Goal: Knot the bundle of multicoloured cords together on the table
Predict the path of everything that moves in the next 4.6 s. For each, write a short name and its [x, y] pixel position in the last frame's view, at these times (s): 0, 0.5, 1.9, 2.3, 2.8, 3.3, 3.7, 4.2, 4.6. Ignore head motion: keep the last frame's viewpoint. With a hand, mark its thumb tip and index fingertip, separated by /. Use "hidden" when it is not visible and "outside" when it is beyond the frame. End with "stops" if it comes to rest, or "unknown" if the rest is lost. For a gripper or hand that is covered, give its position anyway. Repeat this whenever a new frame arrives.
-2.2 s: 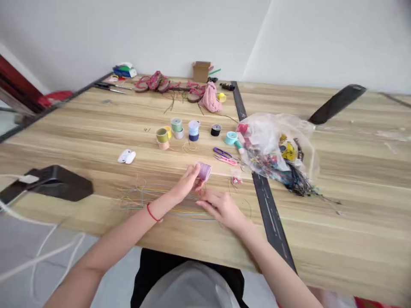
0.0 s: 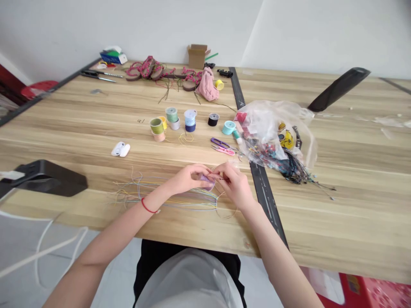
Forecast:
purple thread spool: [207, 180] [206, 178] [205, 173] stops
left hand: [214, 186]/[214, 181] [213, 173]/[211, 176] [204, 163]/[205, 167] [202, 165]/[204, 167] [200, 161]/[204, 165] [200, 162]/[203, 166] [199, 160]/[201, 165] stops
right hand: [212, 175]/[212, 177] [229, 161]/[219, 159] [226, 166]/[218, 173] [222, 165]/[216, 173] [219, 168]/[212, 172] [220, 166]/[214, 172] [218, 167]/[212, 172] [223, 164]/[218, 172] [224, 164]/[220, 170]

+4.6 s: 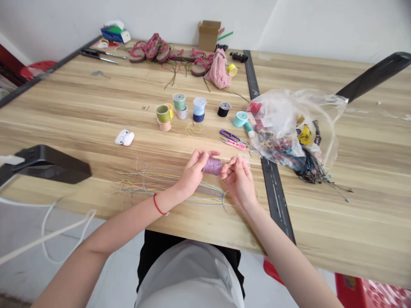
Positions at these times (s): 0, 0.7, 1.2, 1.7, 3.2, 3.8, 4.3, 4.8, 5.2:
right hand: [237, 159]/[231, 165] [236, 160]/[227, 168] [239, 159]/[231, 169] [235, 160]/[230, 171] [222, 171]/[224, 168] [229, 166]/[228, 166] stops

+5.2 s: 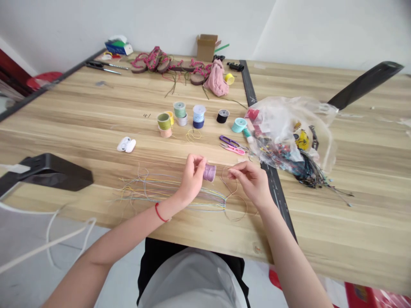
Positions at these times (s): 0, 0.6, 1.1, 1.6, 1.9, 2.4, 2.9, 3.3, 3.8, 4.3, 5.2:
left hand: [207, 158]/[203, 162] [210, 162]/[208, 165] [214, 165]/[213, 168] [215, 163]/[212, 165] [211, 160]/[208, 164] stops
right hand: [228, 170]/[230, 174] [219, 176]/[221, 176] [219, 176]/[221, 175] [220, 176]/[219, 176] [218, 173]/[223, 172] [224, 174]/[225, 174] [225, 173]/[226, 175] [225, 173]/[227, 174] [225, 174]/[228, 175] [226, 175]/[228, 176] [228, 172]/[231, 175]

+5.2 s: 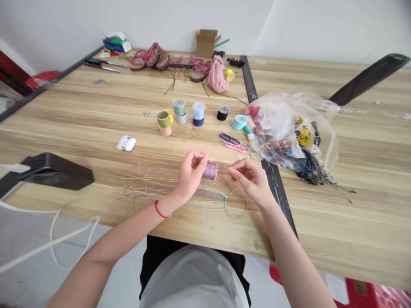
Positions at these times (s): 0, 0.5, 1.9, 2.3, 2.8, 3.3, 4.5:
purple thread spool: [211, 171] [210, 170] [210, 171] [214, 169] [210, 167] [203, 149] hidden
left hand: [210, 156]/[205, 161] [210, 156]/[205, 160] [211, 157]/[215, 167] [222, 166]/[221, 163] [221, 177]/[216, 162] [215, 157]/[207, 144] [231, 105]/[229, 98]
right hand: [228, 169]/[231, 173] [231, 166]/[235, 171] [238, 159]/[240, 163] [239, 155]/[243, 161] [225, 159]/[221, 160] [234, 160]/[228, 161] [241, 157]/[233, 158]

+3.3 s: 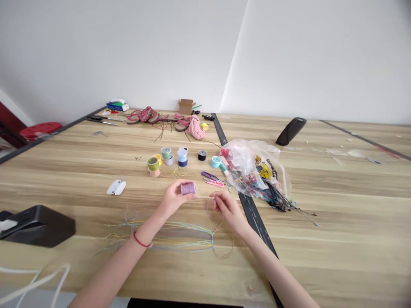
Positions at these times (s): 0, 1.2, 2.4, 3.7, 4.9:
purple thread spool: [188, 188] hidden [188, 152] stops
olive green thread spool: [153, 163] [153, 163] hidden [154, 149] [168, 147]
turquoise thread spool: [216, 161] [216, 161] [216, 161] [204, 149] [203, 150]
left hand: [198, 195]/[192, 184] [209, 149]/[207, 145] [193, 133]/[190, 128] [158, 160]/[157, 149] [171, 152]/[163, 131]
right hand: [215, 196]/[210, 198] [220, 193]/[215, 194] [236, 199]/[227, 196] [201, 153]/[202, 144] [195, 168]/[199, 150]

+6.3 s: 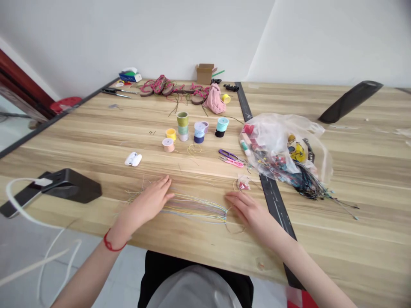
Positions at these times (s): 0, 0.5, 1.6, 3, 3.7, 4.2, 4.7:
bundle of multicoloured cords: [185, 207] [181, 205] [171, 206] [202, 226] stops
left hand: [171, 192]/[173, 180] [176, 160]/[183, 151] [139, 217]/[136, 211] [167, 195]/[165, 188] [202, 209]/[205, 188] stops
right hand: [234, 206]/[221, 200] [195, 195]/[190, 180] [198, 221]/[200, 191] [217, 209]/[217, 191] [213, 185]/[207, 177] [210, 187]/[205, 187] [210, 155]/[210, 146]

